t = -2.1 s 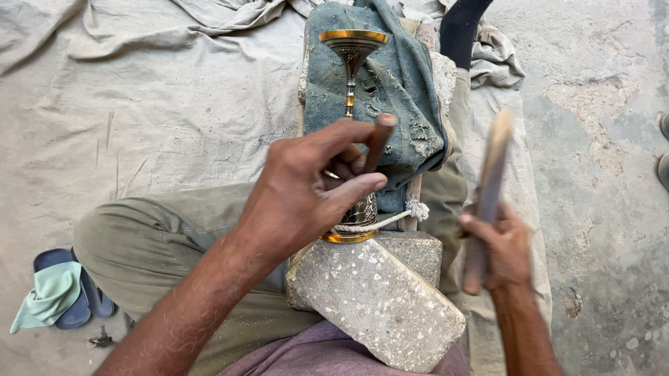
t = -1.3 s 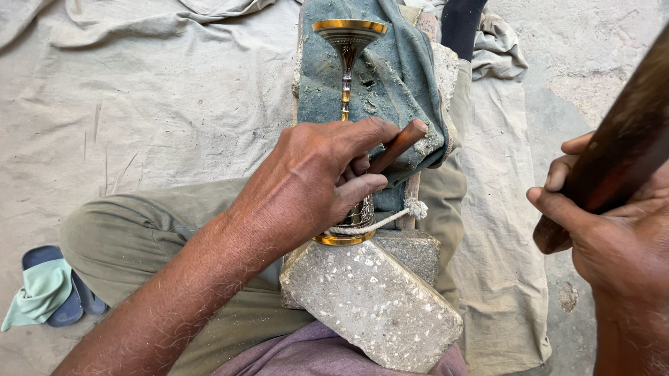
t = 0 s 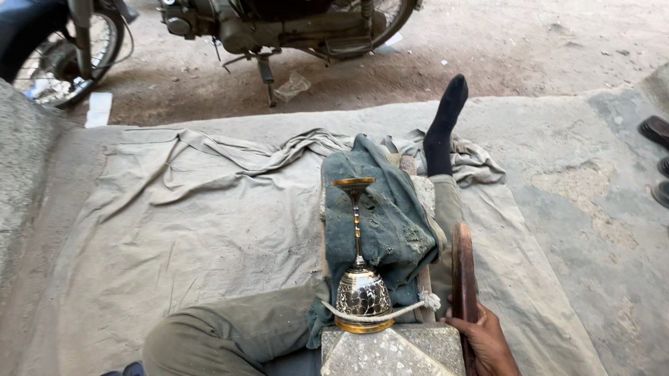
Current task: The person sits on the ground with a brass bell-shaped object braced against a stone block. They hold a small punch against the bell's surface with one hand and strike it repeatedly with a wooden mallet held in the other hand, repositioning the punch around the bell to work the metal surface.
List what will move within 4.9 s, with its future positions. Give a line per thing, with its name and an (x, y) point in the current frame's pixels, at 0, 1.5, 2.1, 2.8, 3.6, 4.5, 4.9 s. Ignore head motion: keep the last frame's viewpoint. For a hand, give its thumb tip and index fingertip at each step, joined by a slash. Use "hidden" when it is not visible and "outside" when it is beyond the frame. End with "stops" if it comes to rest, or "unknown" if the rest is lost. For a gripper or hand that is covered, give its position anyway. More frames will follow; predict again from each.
wooden mallet stick: (465, 287) (519, 261) (592, 256) (580, 205) (581, 207) (468, 166) (391, 215)
small wooden-handled punch: hidden (366, 255) (374, 274) (377, 273) (372, 272) (367, 273) (364, 272)
left hand: (433, 375)/(428, 333) (371, 284)/(363, 253) (377, 301)/(369, 261) (378, 301)/(372, 261) (378, 298)/(367, 255) (372, 298)/(362, 254) (373, 298)/(362, 255)
right hand: (443, 316)/(445, 296) (504, 307)/(516, 272) (548, 304)/(559, 259) (578, 257)/(580, 235) (545, 254)/(540, 226) (486, 244)/(492, 216) (476, 238)/(460, 214)

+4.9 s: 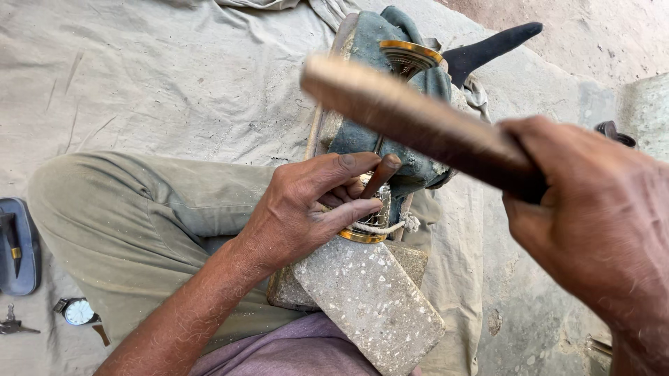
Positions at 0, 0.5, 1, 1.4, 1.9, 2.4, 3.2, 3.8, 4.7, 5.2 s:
wooden mallet stick: (423, 123) (434, 128) (466, 157) (636, 139) (609, 134) (600, 203) (496, 92) (463, 64) (514, 67) (558, 86)
small wooden-handled punch: (378, 179) (374, 177) (375, 178) (370, 173) (385, 187) (346, 135) (352, 145) (362, 141) stops
left hand: (377, 210)/(384, 159) (372, 209)/(375, 158) (370, 209)/(376, 156) (372, 205)/(375, 155) (380, 214)/(389, 171) (366, 179)/(361, 127) (375, 170)/(351, 150) (378, 173)/(365, 137) (377, 171)/(367, 129) (377, 171)/(367, 131)
right hand: (511, 180)/(511, 148) (501, 185)/(504, 155) (542, 208)/(541, 185) (544, 194)/(566, 188) (533, 210)/(548, 192) (512, 235)/(528, 224) (554, 159)/(562, 125) (549, 126)/(535, 100) (530, 119)/(522, 90) (541, 136)/(528, 116)

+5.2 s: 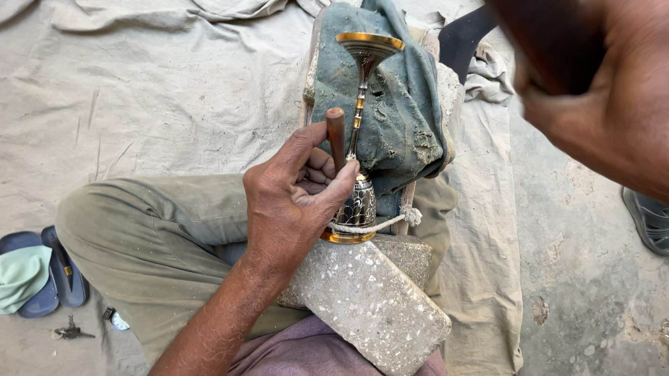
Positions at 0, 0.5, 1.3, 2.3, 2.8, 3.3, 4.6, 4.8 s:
wooden mallet stick: (549, 42) (511, 41) (635, 116) (418, 109) (389, 100) (421, 54) (514, 39) (556, 48)
small wooden-handled punch: (337, 139) (336, 147) (324, 152) (327, 156) (329, 151) (332, 149) stops
left hand: (351, 167)/(336, 127) (358, 171)/(337, 151) (352, 179)/(329, 153) (353, 179)/(329, 158) (352, 177)/(334, 148) (352, 176)/(335, 135) (352, 173)/(338, 138) (350, 175)/(336, 142)
right hand: (537, 103)/(518, 83) (497, 91)/(504, 37) (575, 107)/(565, 73) (510, 120)/(479, 78) (480, 118)/(454, 58) (465, 115)/(446, 51) (470, 91)/(482, 26) (494, 104)/(505, 71)

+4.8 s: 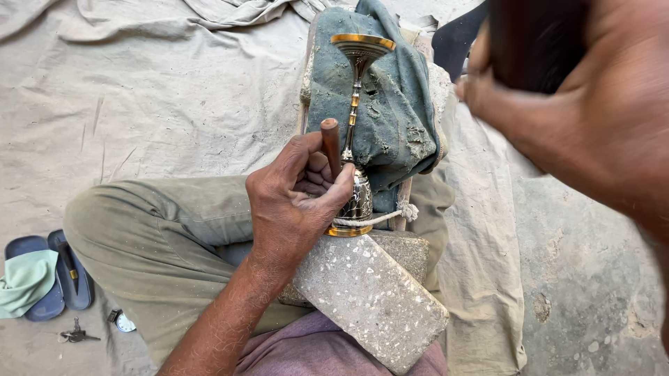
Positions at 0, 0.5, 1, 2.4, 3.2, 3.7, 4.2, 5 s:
wooden mallet stick: (535, 42) (590, 74) (465, 49) (607, 47) (447, 66) (517, 56) (500, 101) (551, 158)
small wooden-handled punch: (332, 148) (327, 147) (344, 147) (337, 136) (352, 137) (346, 135) (221, 173) (340, 147)
left hand: (347, 170)/(333, 138) (351, 173)/(332, 153) (361, 179)/(345, 144) (354, 172)/(337, 124) (362, 176)/(350, 126) (356, 175)/(343, 125) (241, 196)/(225, 169) (362, 171)/(341, 133)
right hand: (480, 96)/(489, 66) (497, 98)/(508, 78) (485, 136)/(491, 100) (539, 88)/(553, 49) (508, 121)/(506, 81) (510, 121)/(510, 82) (483, 191)/(501, 174) (478, 210)/(497, 173)

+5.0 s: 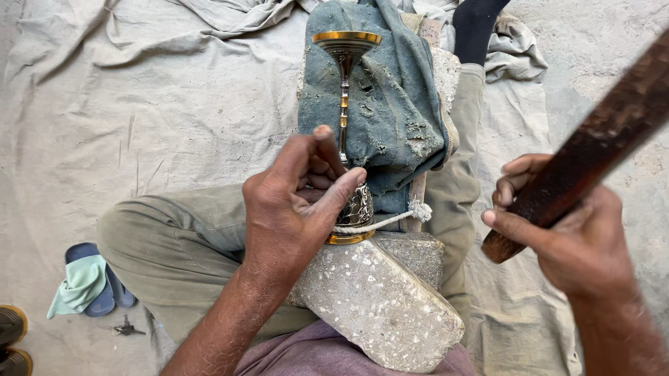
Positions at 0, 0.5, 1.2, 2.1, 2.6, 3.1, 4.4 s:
wooden mallet stick: (585, 146) (439, 86) (466, 57) (467, 61) (409, 105) (551, 78) (466, 195)
small wooden-handled punch: (330, 153) (337, 153) (341, 149) (344, 146) (347, 152) (339, 151) hidden
left hand: (357, 176)/(331, 138) (362, 176)/(337, 156) (360, 174)/(343, 133) (359, 172)/(344, 127) (359, 171)/(344, 125) (359, 173)/(340, 144) (349, 244)/(309, 173)
right hand: (497, 210)/(519, 167) (566, 140)/(557, 88) (545, 150)/(540, 115) (529, 131)/(522, 110) (541, 132)/(532, 102) (489, 123)/(508, 69) (434, 237)/(441, 221)

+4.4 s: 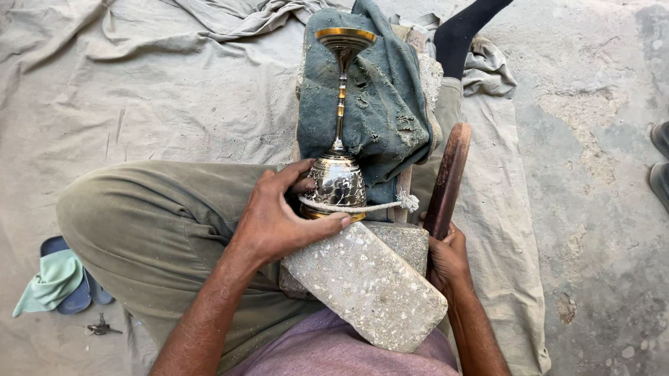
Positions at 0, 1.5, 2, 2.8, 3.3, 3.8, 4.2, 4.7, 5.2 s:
wooden mallet stick: (446, 193) (455, 196) (533, 210) (559, 195) (534, 181) (490, 189) (554, 201) (510, 195) (498, 199)
small wooden-handled punch: hidden (373, 163) (395, 170) (400, 169) (400, 166) (400, 166) (400, 164) (402, 168) (401, 176)
left hand: (342, 227)/(304, 163) (365, 193)/(370, 150) (388, 194)/(399, 160) (388, 192)/(407, 153) (388, 188)/(410, 148) (379, 192)/(412, 148) (380, 190)/(416, 149) (379, 190)/(406, 152) (380, 197)/(412, 165)
right hand: (417, 232)/(424, 218) (422, 238)/(428, 219) (470, 245)/(487, 222) (497, 223)/(511, 208) (501, 230)/(513, 221) (504, 230)/(514, 216) (499, 224)/(512, 206) (498, 229)/(509, 222) (505, 239)/(520, 224)

